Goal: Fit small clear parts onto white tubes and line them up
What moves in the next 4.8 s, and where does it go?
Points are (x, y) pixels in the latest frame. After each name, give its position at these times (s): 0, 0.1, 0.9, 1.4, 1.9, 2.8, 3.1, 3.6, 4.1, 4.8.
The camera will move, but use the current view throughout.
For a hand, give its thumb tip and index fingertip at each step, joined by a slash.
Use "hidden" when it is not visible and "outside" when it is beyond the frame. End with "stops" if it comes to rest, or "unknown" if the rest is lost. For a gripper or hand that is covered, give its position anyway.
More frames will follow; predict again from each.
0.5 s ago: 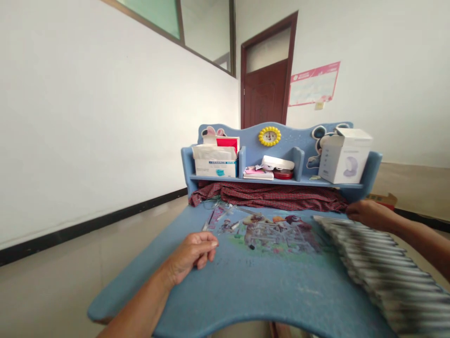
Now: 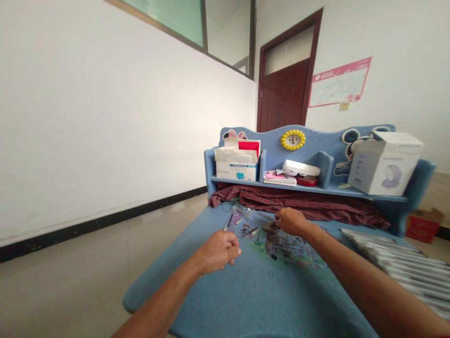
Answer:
clear pen barrel: hidden hidden (248, 219) (222, 207) (219, 206) (222, 208) (222, 209) (229, 209) (221, 203) (239, 214)
thin black ink refill: hidden hidden hidden hidden (260, 215) (251, 222) (249, 220) hidden hidden hidden
left hand: (242, 252)/(239, 255) (233, 241)/(231, 245) (246, 218)/(245, 224) (222, 200)/(221, 206) (221, 202)/(219, 208) (224, 205)/(222, 210) (224, 205)/(221, 209) (229, 205)/(228, 209) (221, 200)/(220, 204) (238, 210)/(238, 214)
right hand: (280, 223)/(278, 221) (276, 222)/(276, 220) (263, 228)/(263, 232) (264, 223)/(262, 225) (271, 229)/(270, 229) (269, 230)/(271, 232) (265, 227)/(268, 233) (241, 214)/(243, 214) (262, 246)/(267, 246) (257, 234)/(262, 233)

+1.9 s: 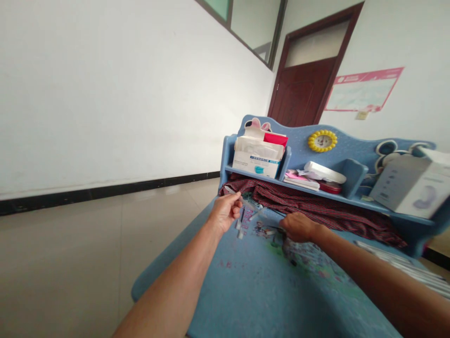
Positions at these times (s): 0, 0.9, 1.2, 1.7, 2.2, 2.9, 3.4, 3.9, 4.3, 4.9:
clear pen barrel: (240, 198) (242, 200) (242, 201) (254, 203) (245, 195) (262, 209) (268, 214) stops
left hand: (243, 193)/(240, 200) (245, 197)/(243, 202) (244, 197)/(241, 202) (252, 198)/(251, 202) (244, 192)/(244, 196) (261, 205)/(261, 210) (268, 211)/(271, 216) (269, 211)/(270, 216) (271, 211)/(271, 216) (274, 212)/(272, 218)
right hand: (288, 230)/(286, 229) (293, 231)/(294, 234) (291, 228)/(293, 235) (271, 211)/(271, 211) (286, 248)/(291, 248) (286, 235)/(290, 234) (287, 235)/(289, 235) (286, 236)/(289, 238) (286, 237)/(290, 238) (287, 236)/(292, 235)

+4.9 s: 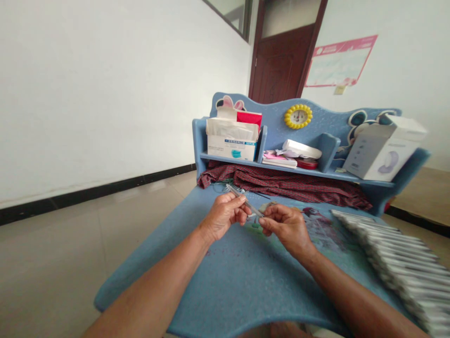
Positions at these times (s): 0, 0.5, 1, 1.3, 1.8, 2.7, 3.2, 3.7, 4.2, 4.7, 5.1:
clear pen barrel: (244, 201) (243, 202) (244, 202) (243, 203) (244, 201) (244, 201) (243, 201) (244, 201) (244, 202) (240, 207) (227, 194)
left hand: (247, 198)/(246, 204) (245, 198)/(244, 204) (247, 200)/(246, 205) (247, 201)/(245, 206) (247, 198)/(245, 204) (246, 199)/(245, 204) (245, 196)/(244, 203) (247, 199)/(246, 206) (246, 199)/(245, 204) (243, 202)/(243, 207) (224, 191)/(225, 193)
right hand: (260, 221)/(266, 218) (263, 222)/(261, 222) (262, 217)/(262, 231) (260, 222)/(263, 231) (264, 212)/(258, 228) (263, 218)/(261, 233) (258, 223)/(262, 230) (261, 220)/(260, 233) (261, 217)/(259, 229) (260, 225)/(260, 231) (258, 227)/(259, 232)

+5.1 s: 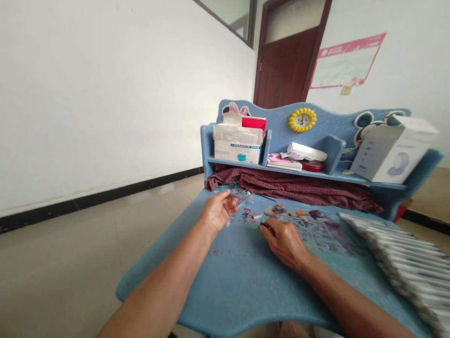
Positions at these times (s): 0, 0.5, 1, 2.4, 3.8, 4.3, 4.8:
clear pen barrel: (233, 196) (213, 188) (212, 192) (212, 189) (214, 187) (216, 186) (218, 185)
left hand: (230, 192)/(231, 195) (210, 188)/(211, 188) (213, 189)/(214, 191) (213, 187)/(215, 190) (216, 186)/(216, 187) (218, 186)/(218, 186) (220, 185)/(221, 186)
right hand: (264, 228)/(265, 233) (268, 234)/(271, 235) (270, 201)/(268, 202) unknown

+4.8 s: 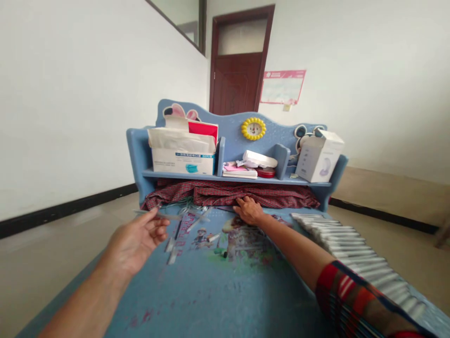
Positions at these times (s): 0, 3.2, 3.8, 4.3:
clear pen barrel: (156, 215) (157, 226) (154, 227) (143, 225)
left hand: (160, 214)/(160, 215) (161, 220)/(163, 225) (159, 221)/(160, 227) (146, 221)/(147, 227)

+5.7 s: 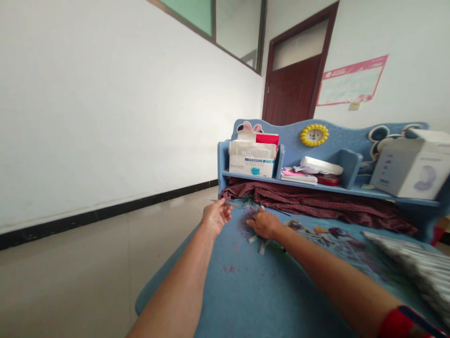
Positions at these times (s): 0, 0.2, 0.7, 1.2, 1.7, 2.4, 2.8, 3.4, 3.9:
clear pen barrel: (224, 202) (226, 202) (230, 203) (232, 203) (234, 205) (238, 207) (239, 208) (243, 208) (268, 217)
clear tube with white end: (264, 245) (277, 257) (284, 247) stops
left hand: (226, 200)/(227, 203) (228, 200)/(229, 203) (232, 201)/(234, 205) (236, 203)/(237, 206) (238, 204)/(238, 207) (242, 206)/(242, 210) (244, 207)/(244, 211) (248, 207)/(248, 212) (269, 215)/(269, 220)
right hand: (247, 222)/(255, 224) (255, 231)/(262, 235) (277, 217)/(280, 221) (276, 202)/(271, 200) (275, 208)/(271, 210) (299, 230)/(294, 233) (303, 252)/(298, 250) (295, 250)/(291, 251) (300, 247)/(299, 244)

